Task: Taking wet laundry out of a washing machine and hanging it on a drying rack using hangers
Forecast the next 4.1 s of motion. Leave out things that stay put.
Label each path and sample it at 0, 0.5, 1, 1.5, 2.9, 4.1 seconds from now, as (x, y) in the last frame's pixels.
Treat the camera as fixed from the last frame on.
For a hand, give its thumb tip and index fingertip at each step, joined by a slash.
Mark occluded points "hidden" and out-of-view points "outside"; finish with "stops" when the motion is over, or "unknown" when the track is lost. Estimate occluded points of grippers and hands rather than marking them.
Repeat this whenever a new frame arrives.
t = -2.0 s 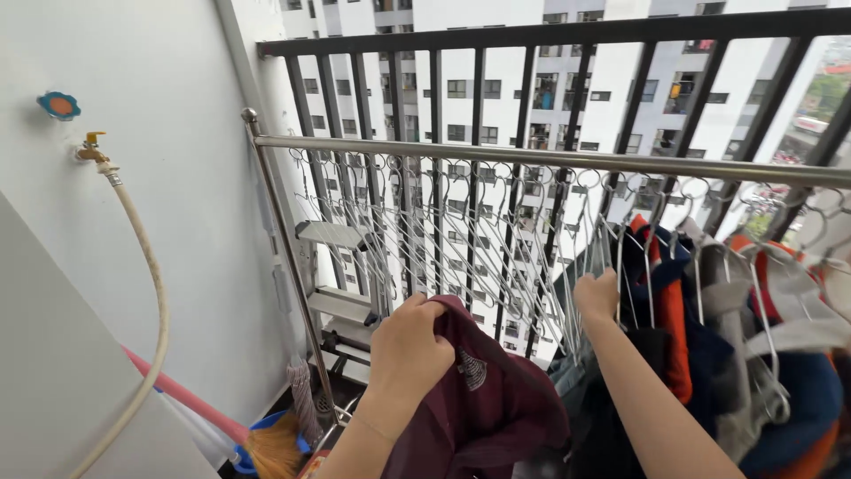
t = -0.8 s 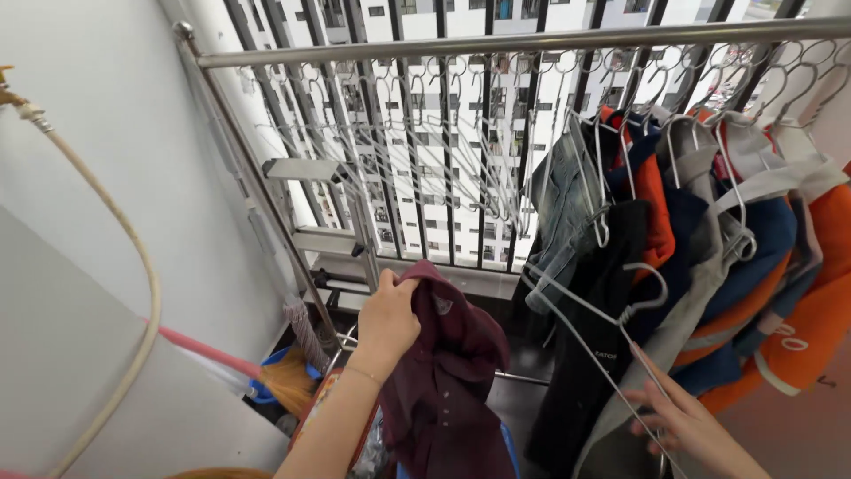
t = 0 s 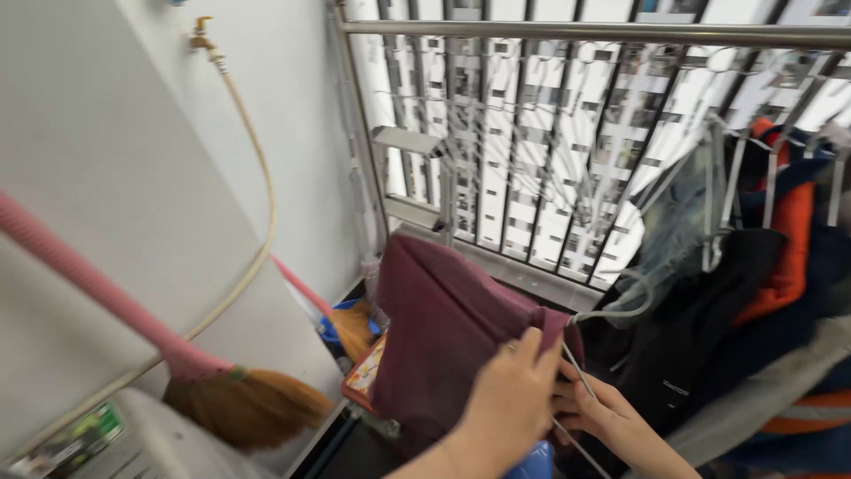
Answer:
maroon button-up shirt: (445, 333) (445, 383) (426, 377) (431, 371) (599, 382) (664, 210)
metal wire hanger: (565, 357) (538, 367) (498, 297) (396, 300) (668, 340) (718, 152)
left hand: (542, 391)/(560, 337) (459, 330)/(450, 334) (429, 279)/(422, 286) (314, 299)/(337, 297) (518, 320)/(508, 301) (686, 242)/(658, 223)
right hand: (576, 386)/(544, 360) (576, 390)/(530, 362) (538, 402)/(536, 376) (629, 284)/(632, 289) (715, 415)/(699, 409) (689, 182)/(691, 179)

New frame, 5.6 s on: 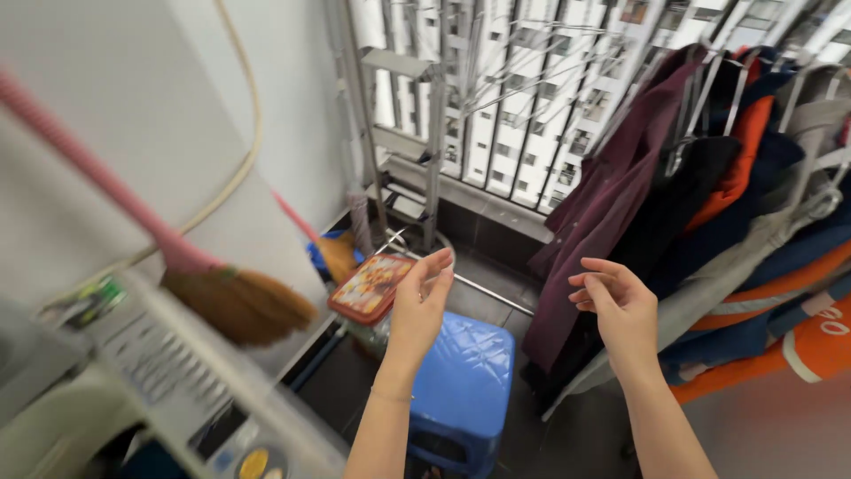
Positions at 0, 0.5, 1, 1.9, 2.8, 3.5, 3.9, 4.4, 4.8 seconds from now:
teal polo shirt: hidden outside outside outside (221, 468) (490, 359) (606, 421) (683, 467) (631, 465)
left hand: (449, 271)/(450, 249) (303, 476)/(304, 446) outside outside outside (511, 434)/(499, 395) outside/(668, 472) (651, 416)/(648, 401) (657, 316)/(646, 345)
right hand: (591, 279)/(583, 263) (432, 405)/(416, 395) outside outside outside/(199, 456) (601, 429)/(586, 396) (665, 388)/(653, 374) (691, 360)/(649, 383) (638, 379)/(614, 351)

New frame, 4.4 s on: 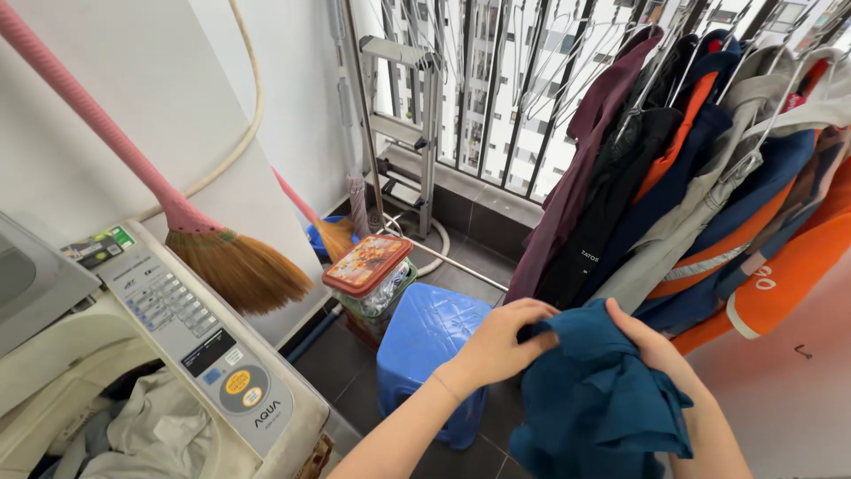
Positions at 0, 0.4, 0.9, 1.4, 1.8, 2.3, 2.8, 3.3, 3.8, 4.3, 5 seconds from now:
teal polo shirt: (598, 392) (542, 378) (448, 284) (513, 280) (519, 267) (463, 244) (438, 244) (433, 271) (450, 279) (476, 248) (482, 183)
left hand: (559, 336)/(562, 327) (561, 246)/(551, 270) (330, 118)/(339, 126) (497, 312)/(479, 229) (474, 228)/(451, 242) (464, 164)/(467, 176) (414, 131)/(435, 147) (439, 199)/(439, 195) (447, 180)/(446, 199) (444, 175)/(432, 155) (472, 135)/(483, 136)
right hand: (608, 298)/(577, 324) (561, 315)/(548, 295) (517, 352)/(529, 343) (520, 222)/(514, 232) (531, 200)/(521, 215) (521, 234)/(530, 195) (466, 287)/(468, 247) (462, 194)/(459, 197) (463, 263)/(465, 265) (563, 202)/(570, 230) (571, 103)/(585, 114)

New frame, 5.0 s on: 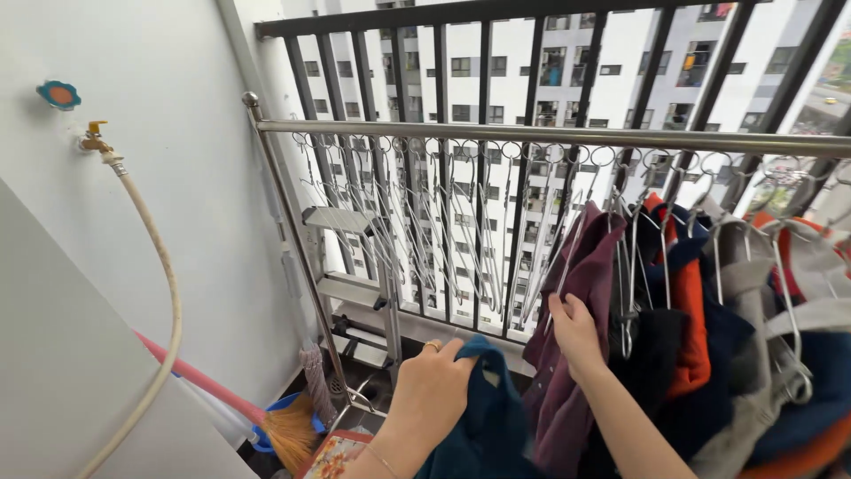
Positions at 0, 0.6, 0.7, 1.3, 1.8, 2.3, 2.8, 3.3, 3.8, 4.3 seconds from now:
teal polo shirt: (481, 419) (468, 376) (470, 380) (456, 462) outside outside outside outside outside outside
metal wire hanger: (564, 273) (570, 248) (576, 257) (576, 325) outside outside outside outside outside outside
left hand: (458, 368)/(471, 364) (437, 340)/(449, 334) (439, 345)/(451, 334) (425, 393)/(442, 365) (394, 390)/(407, 366) (469, 467)/(484, 436) (406, 450)/(401, 454) (378, 464)/(387, 459) (318, 469)/(351, 446) (357, 435)/(378, 430)
right hand: (555, 296)/(568, 296) (560, 282)/(562, 277) (566, 290)/(569, 286) (589, 361)/(583, 352) outside outside/(508, 473) (613, 476)/(542, 467) outside (625, 413)/(661, 452) outside

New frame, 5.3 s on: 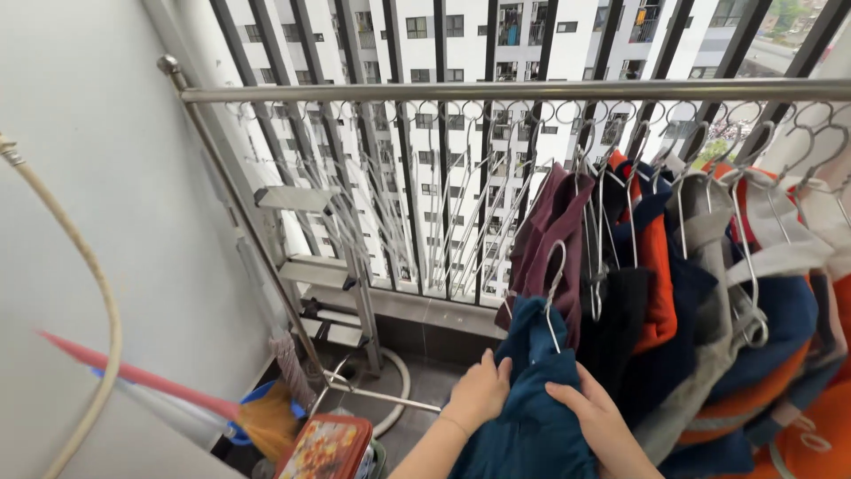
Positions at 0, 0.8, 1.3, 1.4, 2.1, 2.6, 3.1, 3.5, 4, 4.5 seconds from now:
teal polo shirt: (529, 406) (538, 223) (526, 245) (526, 253) (517, 319) stops
metal wire hanger: (551, 326) (562, 164) (547, 180) (547, 184) (545, 211) hidden hidden hidden hidden hidden
left hand: (508, 360)/(489, 354) (539, 257)/(528, 261) (537, 287)/(529, 288) (532, 303)/(524, 301) (420, 444)/(428, 414) outside outside outside outside outside
right hand: (547, 379)/(541, 365) (540, 233)/(542, 236) (528, 246)/(538, 241) (529, 272)/(542, 253) (565, 411)/(552, 399) outside outside outside outside outside

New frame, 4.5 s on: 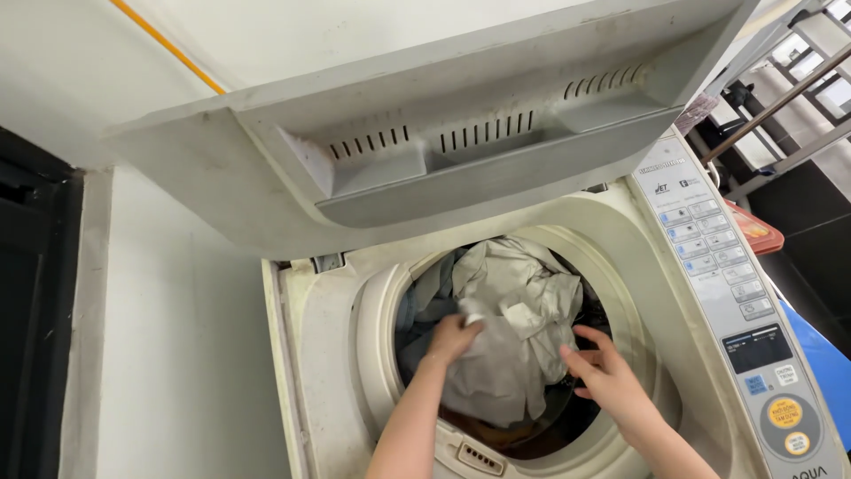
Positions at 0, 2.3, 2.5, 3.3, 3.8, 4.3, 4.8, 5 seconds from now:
white collared shirt: (505, 326) outside outside outside outside outside outside outside
left hand: (484, 321)/(481, 325) outside outside outside outside outside outside outside
right hand: (567, 347)/(573, 332) outside unknown

